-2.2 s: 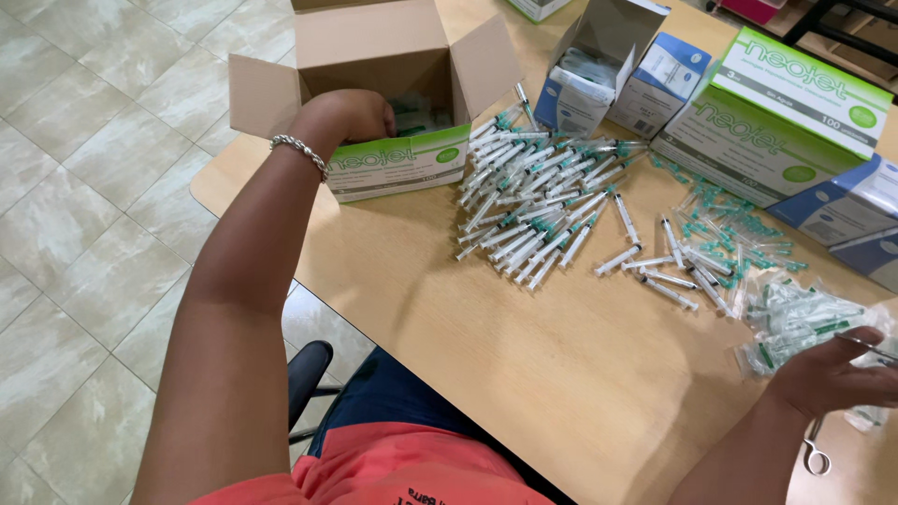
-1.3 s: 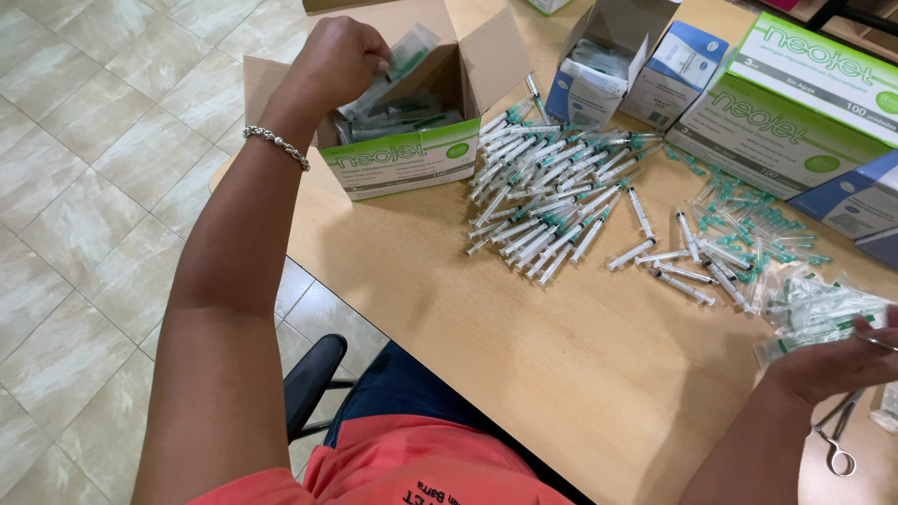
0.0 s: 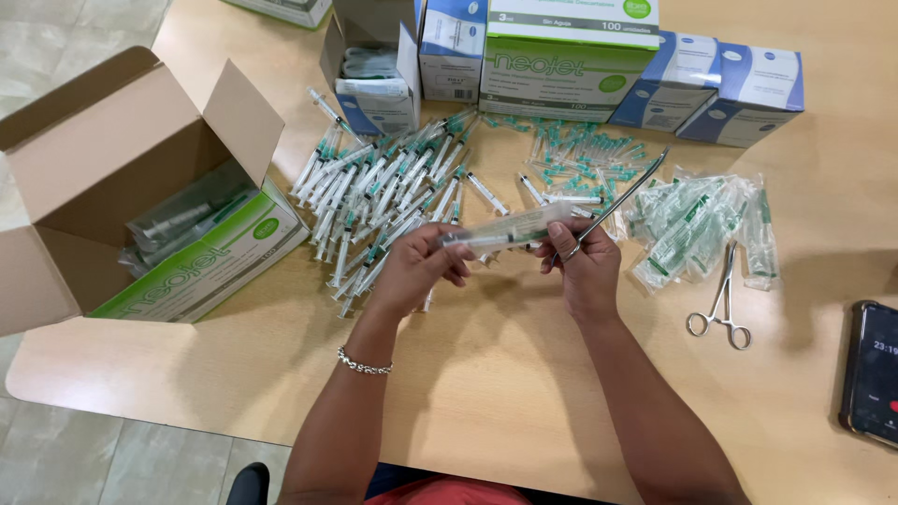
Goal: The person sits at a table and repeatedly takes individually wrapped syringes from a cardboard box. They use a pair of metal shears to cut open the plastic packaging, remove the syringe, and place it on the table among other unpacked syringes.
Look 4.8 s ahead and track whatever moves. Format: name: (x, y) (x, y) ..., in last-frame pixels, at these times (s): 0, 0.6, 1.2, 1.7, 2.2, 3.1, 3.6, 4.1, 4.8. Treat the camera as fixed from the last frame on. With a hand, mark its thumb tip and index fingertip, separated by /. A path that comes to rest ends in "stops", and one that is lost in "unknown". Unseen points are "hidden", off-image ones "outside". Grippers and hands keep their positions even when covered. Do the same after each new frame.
metal shears: (612, 208) (524, 247) (526, 248) (530, 243) (584, 261) (591, 244) (592, 226) (655, 218) (815, 245)
clear and green syringe wrapper: (508, 230) (462, 208) (464, 216) (457, 187) (564, 234) (535, 223) (534, 275) (556, 236) (652, 225)
plastic syringe: (494, 237) (451, 219) (454, 224) (449, 196) (555, 242) (532, 230) (531, 218) (530, 205) (530, 205)
left hand: (464, 248)/(468, 234) (422, 222)/(423, 217) (425, 223)/(430, 220) (420, 217)/(427, 209) (498, 258)/(494, 254) (514, 287)/(512, 294) (527, 327)/(522, 336) (517, 291)/(525, 280) (495, 265)/(505, 257)
right hand: (554, 225)/(557, 227) (522, 315)/(497, 302) (505, 307)/(508, 310) (498, 298)/(503, 299) (509, 266)/(533, 264) (517, 251)/(543, 254) (522, 243)/(544, 244) (572, 220)/(604, 217) (757, 206)/(760, 219)

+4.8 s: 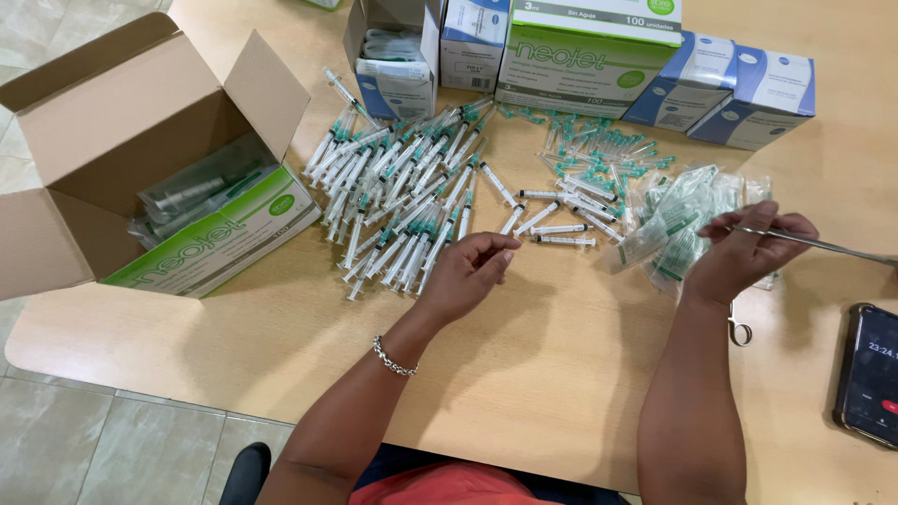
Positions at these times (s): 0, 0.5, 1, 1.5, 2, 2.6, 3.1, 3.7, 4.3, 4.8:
metal shears: (821, 244) (703, 222) (680, 219) (592, 242) (644, 217) (527, 250) (531, 249) (566, 239) (595, 260) (622, 232)
clear and green syringe wrapper: (662, 220) hidden hidden hidden hidden (627, 258) stops
clear and green syringe wrapper: hidden hidden (204, 161) (395, 183) (501, 231) (469, 208) (475, 217) (491, 162) (544, 202) (544, 251)
plastic syringe: hidden hidden (212, 157) (399, 177) (490, 232) (460, 216) (464, 224) (483, 177) (537, 217) (547, 221)
left hand: (508, 254)/(518, 246) (236, 174)/(237, 183) (200, 202)/(190, 200) (353, 216)/(359, 201) (458, 236)/(459, 223) (431, 219)/(429, 209) (437, 224)/(434, 214) (450, 213)/(455, 202) (515, 257)/(504, 255) (542, 308)/(532, 299)
right hand: (766, 204)/(768, 218) (664, 202)/(671, 210) (629, 208)/(645, 211) (553, 255)/(550, 226) (568, 223)/(563, 219) (510, 308)/(493, 302) (503, 304)/(508, 313) (507, 269)/(510, 263) (525, 260)/(545, 251) (546, 232)/(568, 240)

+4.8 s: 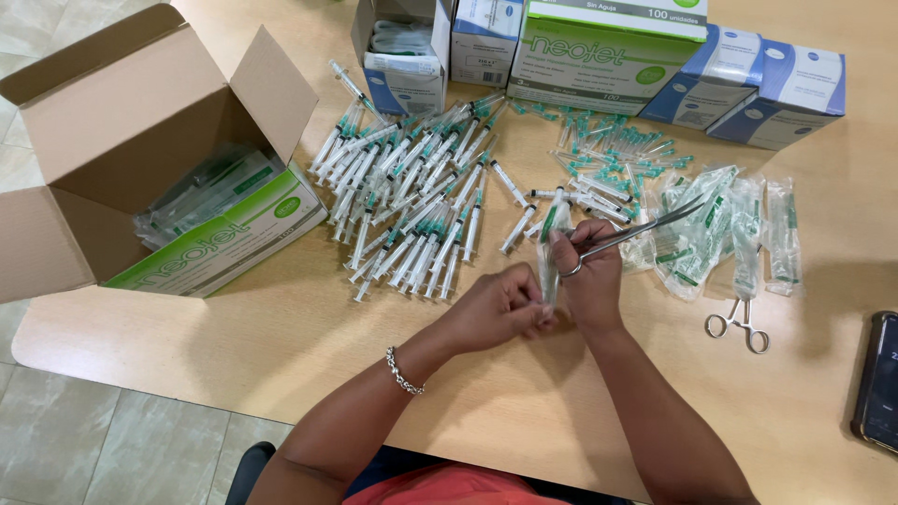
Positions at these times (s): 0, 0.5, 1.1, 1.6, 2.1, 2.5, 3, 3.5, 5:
metal shears: (634, 231) (672, 210) (788, 189) (699, 268) (685, 258) (683, 254) (676, 234) (669, 223) (543, 247)
clear and green syringe wrapper: (553, 250) (618, 186) hidden hidden hidden hidden hidden (725, 240) (725, 240)
clear and green syringe wrapper: hidden hidden hidden hidden (210, 161) (201, 148) (195, 93) (530, 232) (481, 198)
plastic syringe: (556, 217) (559, 177) stops
plastic syringe: hidden hidden hidden hidden hidden (203, 148) (206, 93) (512, 229) (468, 202)
left hand: (549, 308)/(540, 298) (529, 272)/(515, 265) (388, 199)/(379, 188) (193, 214)/(201, 210) (161, 193)/(174, 181) (191, 175)/(177, 178) (179, 144)/(184, 136) (502, 248)/(501, 223) (448, 215)/(442, 200)
right hand: (555, 230)/(577, 238) (606, 212)/(631, 210) (721, 179)/(743, 199) (638, 234)/(668, 219) (610, 237)/(639, 224) (606, 233)/(634, 223) (594, 232)/(596, 228) (575, 226)/(582, 229) (511, 298)/(524, 309)

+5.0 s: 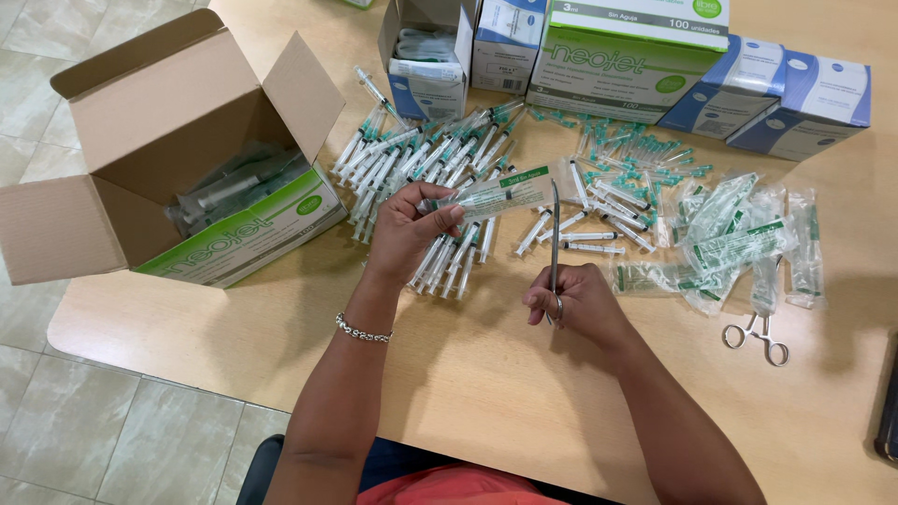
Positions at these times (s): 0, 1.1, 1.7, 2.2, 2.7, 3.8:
metal shears: (554, 245) (593, 268) (618, 227) (623, 224) (656, 215) hidden
clear and green syringe wrapper: (494, 195) (570, 199) (566, 231) (553, 210) (573, 189) hidden
plastic syringe: (481, 201) (558, 213) (565, 225) (587, 183) stops
left hand: (461, 211)/(455, 197) (515, 240)/(513, 240) (554, 276)/(545, 278) (545, 272)/(534, 273) (553, 268)/(545, 268) (211, 198)/(228, 203)
right hand: (520, 296)/(534, 307) (524, 272)/(543, 256) (548, 238)/(558, 229) (553, 261)/(582, 225) (589, 241)/(617, 230) unknown

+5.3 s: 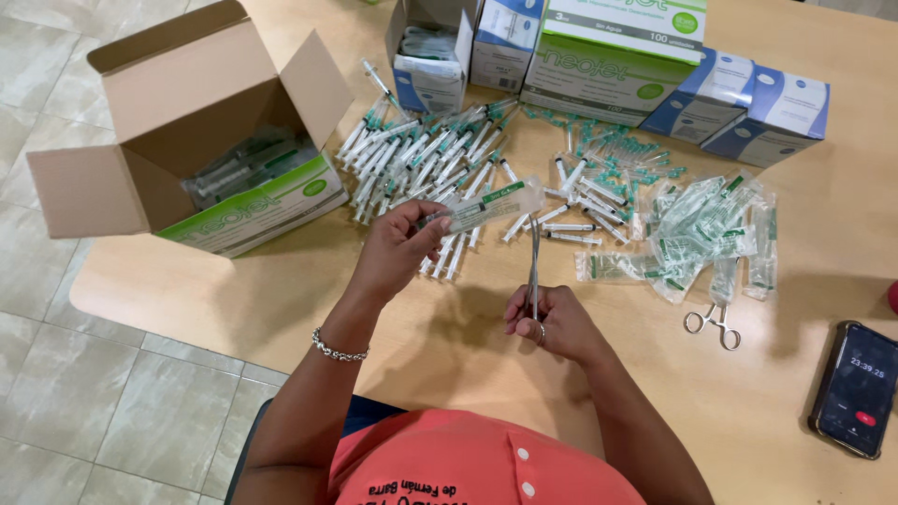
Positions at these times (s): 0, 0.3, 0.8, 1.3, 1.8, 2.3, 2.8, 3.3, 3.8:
metal shears: (535, 269) (541, 264) (542, 270) (569, 268) (563, 285) (561, 264) (570, 261) (712, 246) (747, 242)
clear and green syringe wrapper: (484, 208) (499, 223) (502, 235) (502, 211) (518, 241) (526, 253) (515, 257) (693, 223) hidden
plastic syringe: (470, 213) (485, 227) (488, 239) (494, 224) (517, 247) (536, 234) (543, 223) (549, 212) (549, 212)
left hand: (448, 223)/(450, 215) (463, 232)/(465, 226) (466, 243)/(468, 234) (471, 248)/(475, 229) (501, 273)/(491, 269) (511, 288)/(500, 284) (505, 309)/(494, 303) (450, 273)/(442, 269) (252, 179)/(247, 155)
right hand: (512, 330)/(506, 317) (514, 322)/(513, 314) (509, 315)/(520, 323) (505, 291)/(517, 287) (501, 294)/(512, 270) (504, 291)/(512, 255) (515, 292)/(523, 267) (675, 251)/(691, 247) (705, 246)/(726, 254)

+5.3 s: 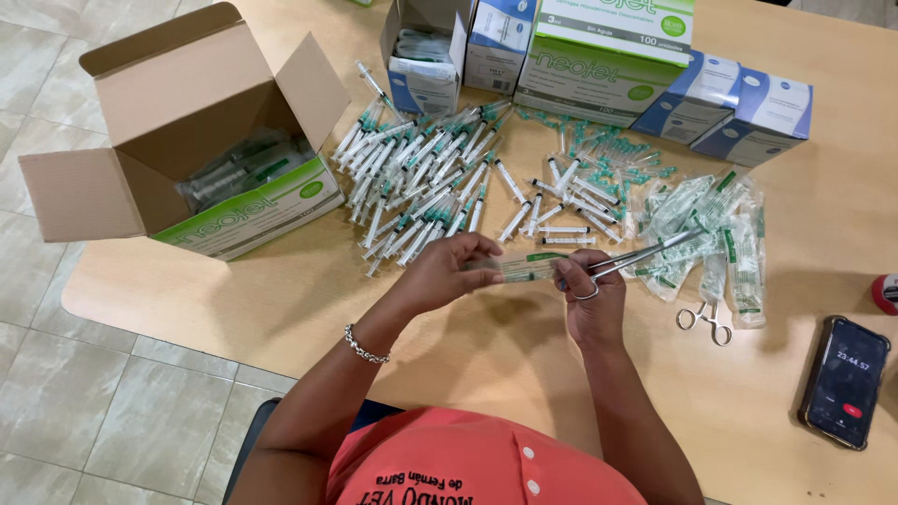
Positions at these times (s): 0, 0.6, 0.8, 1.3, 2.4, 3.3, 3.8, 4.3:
metal shears: (638, 255) (545, 270) (547, 268) (549, 269) (559, 285) (588, 256) (691, 234) (710, 224)
clear and green syringe wrapper: (516, 268) (490, 210) (500, 221) (506, 223) (520, 226) (532, 264) (670, 220) hidden
plastic syringe: (511, 275) (474, 221) (485, 231) (490, 234) (512, 237) (526, 226) (534, 220) (534, 220)
left hand: (499, 282)/(499, 257) (449, 231)/(445, 225) (462, 238)/(458, 230) (466, 243)/(463, 235) (491, 263)/(483, 263) (520, 317)/(510, 315) (401, 223)/(399, 221) (242, 195)/(258, 177)
right hand: (560, 262)/(572, 260) (522, 328)/(518, 315) (522, 327)/(521, 318) (521, 320)/(528, 321) (497, 315)/(510, 273) (525, 289)/(541, 246) (661, 247)/(690, 248) (681, 251)/(696, 256)

